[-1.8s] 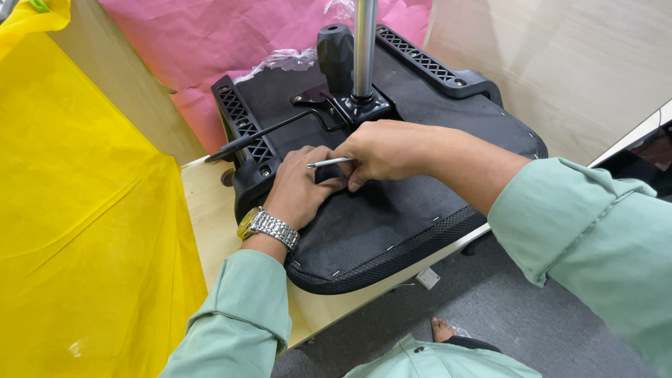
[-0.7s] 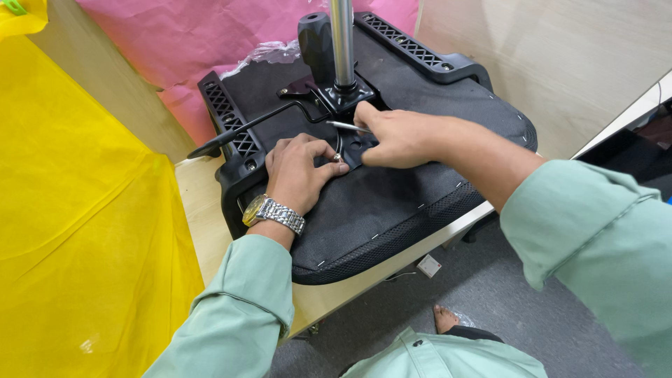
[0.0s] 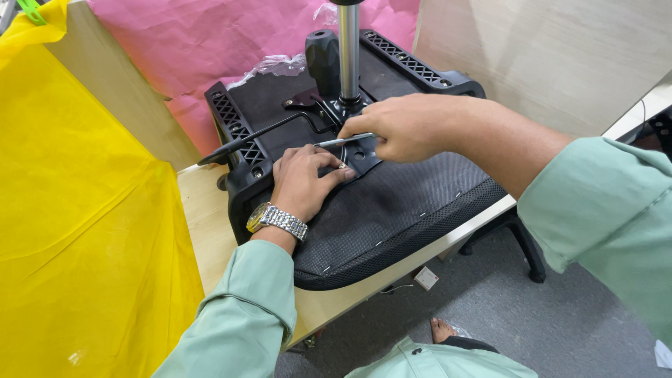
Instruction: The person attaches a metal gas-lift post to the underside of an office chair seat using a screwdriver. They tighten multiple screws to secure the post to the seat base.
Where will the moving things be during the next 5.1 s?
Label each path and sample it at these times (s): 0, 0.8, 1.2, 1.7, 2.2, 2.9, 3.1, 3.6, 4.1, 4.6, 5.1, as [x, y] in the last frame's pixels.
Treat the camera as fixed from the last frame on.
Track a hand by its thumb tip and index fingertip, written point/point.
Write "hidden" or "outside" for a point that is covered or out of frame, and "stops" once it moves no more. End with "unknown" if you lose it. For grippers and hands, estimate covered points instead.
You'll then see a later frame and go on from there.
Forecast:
black-handled screwdriver: [370, 134] [379, 122] [375, 123] [354, 123] [357, 121] [340, 132] [341, 120] [318, 101] [317, 114] [317, 101] [316, 107]
left hand: [350, 177]/[341, 171] [349, 171]/[346, 166] [351, 171]/[345, 167] [350, 167]/[344, 164] [349, 167]/[341, 164] [349, 161]/[340, 155] [344, 155]/[337, 157] [343, 155]/[338, 152] [341, 164]/[343, 155] [343, 162]/[342, 153] [342, 157]/[330, 155]
right hand: [376, 154]/[346, 141] [397, 140]/[376, 124] [393, 143]/[368, 132] [372, 134]/[358, 129] [366, 135]/[368, 126] [361, 130]/[346, 124] [357, 128]/[355, 114] [308, 92]/[291, 80] [295, 103]/[286, 82] [283, 83]/[279, 63] [284, 70]/[271, 64]

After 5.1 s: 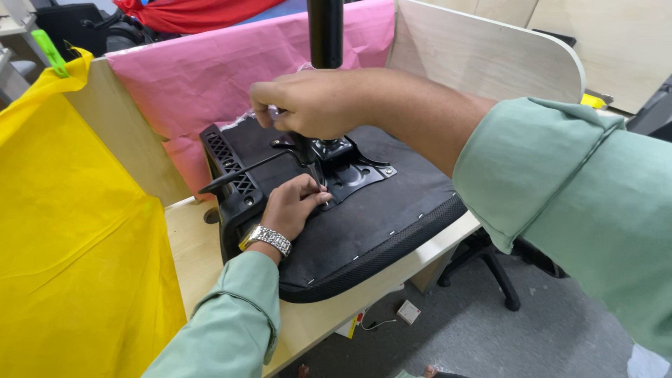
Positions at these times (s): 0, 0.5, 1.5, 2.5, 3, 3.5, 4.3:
black-handled screwdriver: [307, 153] [314, 164] [304, 166] [308, 166] [305, 172] [311, 169] [315, 167]
small silver screw: [324, 200] [332, 209] [331, 206] [335, 207] [337, 211] [333, 204] [336, 211]
left hand: [328, 196]/[318, 195] [330, 205]/[329, 201] [334, 204]/[330, 199] [334, 211]/[336, 207] [330, 209]/[339, 206] [338, 207]/[334, 204] [337, 215]/[335, 212]
right hand: [282, 126]/[272, 122] [293, 139]/[288, 124] [280, 153]/[283, 123] [290, 148]/[288, 133] [284, 157]/[287, 136] [286, 150]/[295, 126] [291, 146]/[304, 127]

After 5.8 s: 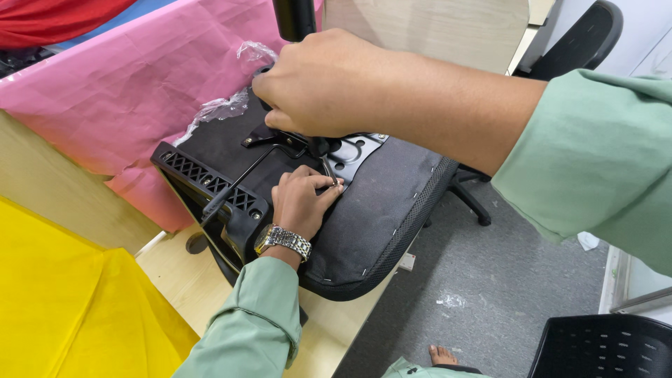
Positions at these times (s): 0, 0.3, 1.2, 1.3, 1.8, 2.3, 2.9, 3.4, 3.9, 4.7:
right hand: [277, 122]/[284, 98] [295, 134]/[285, 120] [270, 134]/[277, 107] [270, 134]/[278, 107] [294, 116]/[299, 99] [304, 124]/[299, 118] [274, 127]/[275, 118] [275, 129]/[281, 119] [284, 132]/[277, 125] [281, 125]/[290, 101]

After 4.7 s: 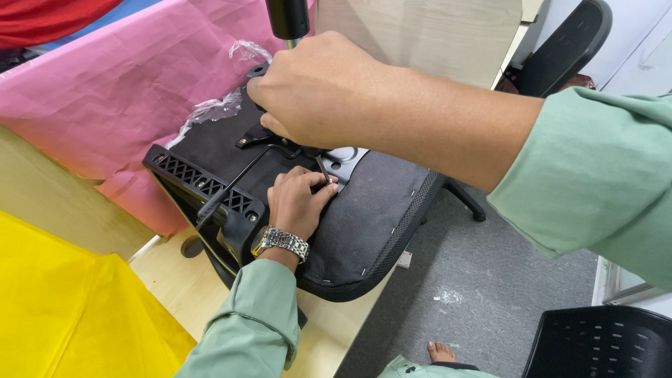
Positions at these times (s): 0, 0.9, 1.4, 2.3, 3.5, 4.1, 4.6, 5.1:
right hand: [274, 125]/[283, 101] [294, 135]/[269, 127] [287, 123]/[274, 111] [268, 129]/[256, 97] [271, 141]/[265, 103] [265, 132]/[265, 96] [274, 127]/[254, 107] [276, 121]/[272, 102]

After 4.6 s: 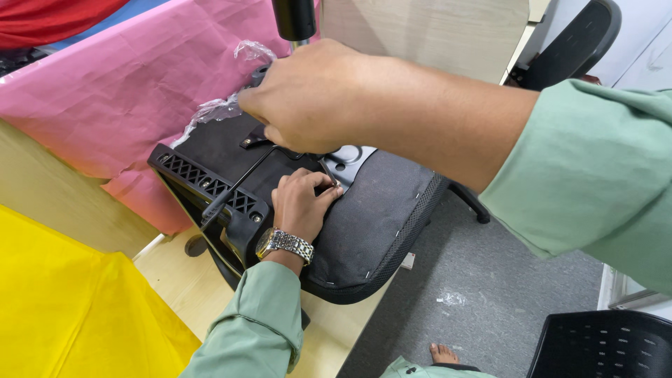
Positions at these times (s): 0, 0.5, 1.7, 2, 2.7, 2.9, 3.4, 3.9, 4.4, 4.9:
black-handled screwdriver: [316, 156] [319, 153] [314, 160] [316, 158] [320, 151] [319, 151] [321, 157] [321, 160] [319, 160] [322, 169]
right hand: [281, 127]/[262, 107] [283, 122]/[280, 103] [270, 137]/[277, 106] [285, 136]/[285, 119] [286, 124]/[296, 101] [296, 126]/[286, 118] [290, 122]/[273, 92] [277, 131]/[254, 103] [277, 126]/[269, 100] [264, 132]/[239, 102]

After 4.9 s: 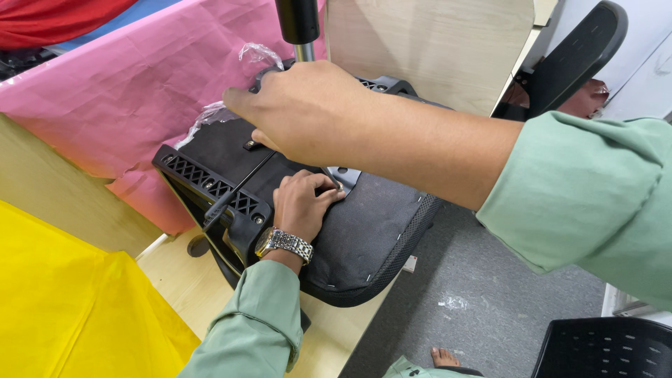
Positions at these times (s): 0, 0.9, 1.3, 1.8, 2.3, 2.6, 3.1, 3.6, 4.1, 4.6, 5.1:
black-handled screwdriver: [324, 170] [324, 169] [319, 165] [317, 157] stops
right hand: [268, 133]/[243, 103] [269, 137]/[257, 124] [266, 136]/[289, 113] [283, 128]/[281, 118] [281, 124]/[261, 110] [270, 124]/[261, 102] [268, 133]/[261, 103] [274, 135]/[280, 109] [278, 131]/[282, 116] [293, 122]/[283, 124] [278, 122]/[300, 110]

